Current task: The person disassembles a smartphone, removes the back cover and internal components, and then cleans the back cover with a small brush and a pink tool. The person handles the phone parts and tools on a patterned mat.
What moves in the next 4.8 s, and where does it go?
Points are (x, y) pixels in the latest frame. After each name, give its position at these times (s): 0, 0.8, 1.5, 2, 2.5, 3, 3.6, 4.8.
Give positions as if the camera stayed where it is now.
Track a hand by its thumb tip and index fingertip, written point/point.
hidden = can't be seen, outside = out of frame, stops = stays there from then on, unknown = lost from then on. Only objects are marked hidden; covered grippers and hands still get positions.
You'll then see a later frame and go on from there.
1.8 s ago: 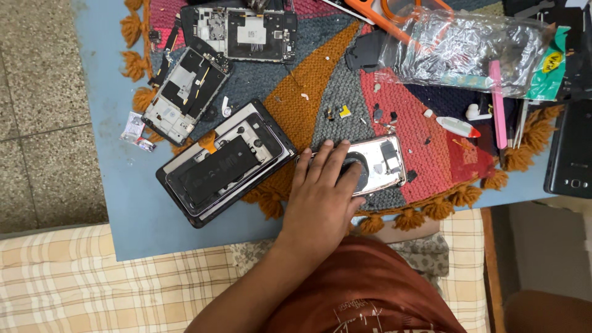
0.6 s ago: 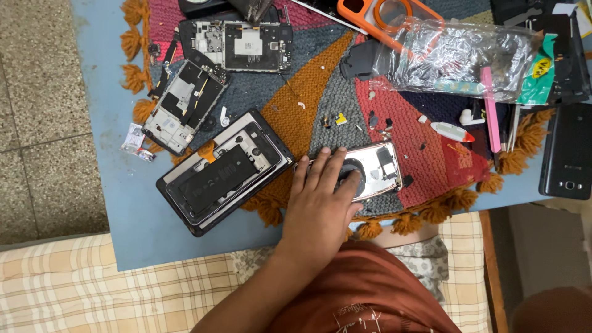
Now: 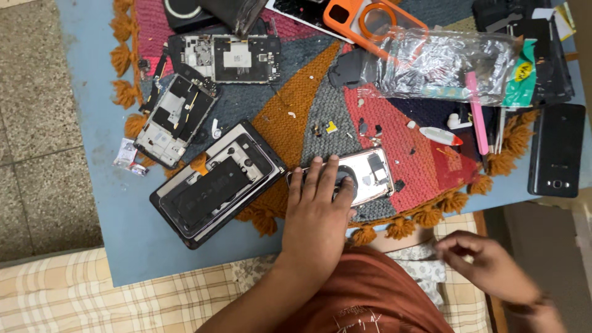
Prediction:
red precision screwdriver: hidden hidden (465, 240) (476, 271) (461, 241) (434, 236) (360, 223) (364, 222)
left hand: (352, 210)/(347, 181) (354, 212)/(347, 184) (352, 210)/(346, 183) (361, 213)/(348, 183) (351, 208)/(346, 183) (348, 211)/(344, 183) (343, 226)/(347, 181) (341, 207)/(346, 180)
right hand: (443, 258)/(434, 247) (437, 264)/(441, 245) (457, 263)/(463, 234) (481, 279)/(468, 241) (468, 251)/(468, 212) (425, 247)/(414, 220) (362, 230)/(353, 206) (358, 227)/(356, 209)

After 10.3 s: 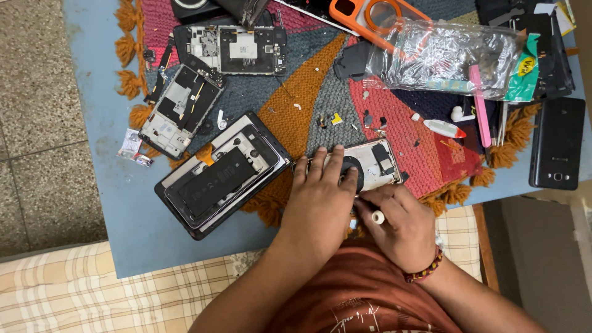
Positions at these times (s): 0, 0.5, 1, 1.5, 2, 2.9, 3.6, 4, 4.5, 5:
red precision screwdriver: (375, 213) (376, 211) (372, 224) (370, 223) (396, 212) (405, 181) (400, 182) (400, 182) (514, 135) (532, 129)
clear plastic bag with green header: (453, 60) (453, 60) (453, 60) (453, 60) (453, 60) (453, 60) (453, 60) (453, 60) (453, 60) (536, 44)
left hand: (345, 193)/(350, 167) (344, 195)/(350, 167) (343, 193)/(349, 166) (343, 197)/(349, 166) (348, 208)/(342, 161) (353, 201)/(333, 156) stops
right hand: (359, 206)/(366, 196) (359, 205)/(367, 196) (368, 220)/(362, 197) (366, 220)/(364, 197) (383, 210)/(384, 194) (401, 188)/(411, 176) (392, 190)/(403, 179) (391, 191)/(404, 179) (581, 125)/(546, 119) (579, 107)/(558, 97)

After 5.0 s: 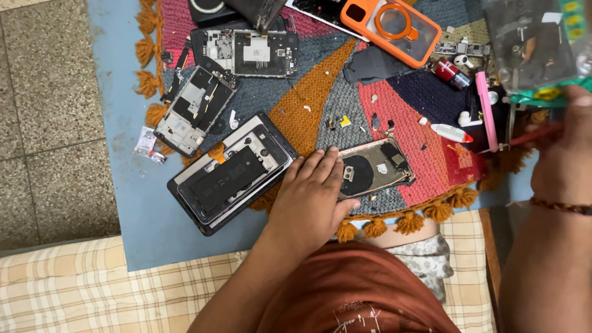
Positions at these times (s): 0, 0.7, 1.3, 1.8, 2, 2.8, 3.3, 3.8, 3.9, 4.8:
red precision screwdriver: (535, 136) outside (566, 286) (445, 206) (414, 191) (404, 184) (400, 177) (398, 174) (404, 176) (406, 177)
clear plastic bag with green header: (537, 52) (536, 256) (487, 249) stops
right hand: (581, 115)/(561, 105) (555, 250)/(541, 254) (550, 260)/(545, 274) (452, 212)/(456, 198) (418, 197)/(424, 184) (409, 191)/(413, 179) (400, 188)/(405, 173) (393, 187)/(400, 171) (394, 181)/(404, 168) (396, 179)/(404, 168)

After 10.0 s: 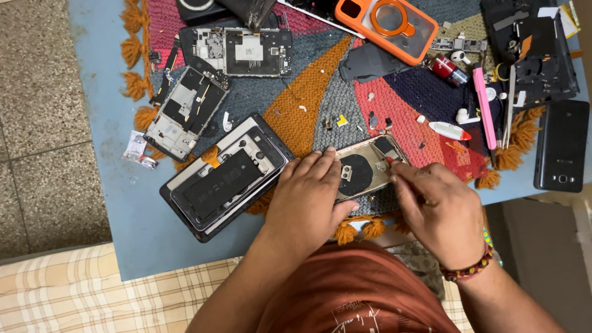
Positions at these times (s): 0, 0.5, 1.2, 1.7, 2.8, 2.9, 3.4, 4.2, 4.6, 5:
red precision screwdriver: (405, 177) (407, 178) (407, 178) (406, 179) (409, 177) (407, 178) (407, 177) (404, 195) (413, 199) (421, 201)
left hand: (355, 204)/(334, 159) (354, 205)/(334, 159) (355, 205)/(334, 161) (354, 207)/(335, 162) (353, 208)/(339, 158) (355, 207)/(339, 155) (354, 207)/(336, 150) (355, 206)/(338, 162) (360, 203)/(339, 159) (351, 187)/(338, 167)
right hand: (395, 181)/(395, 166) (396, 177)/(396, 163) (395, 177)/(396, 164) (394, 181)/(396, 167) (398, 177)/(401, 164) (397, 180)/(398, 167) (395, 178)/(398, 164) (396, 200)/(400, 189) (410, 211)/(413, 191) (420, 212)/(423, 194)

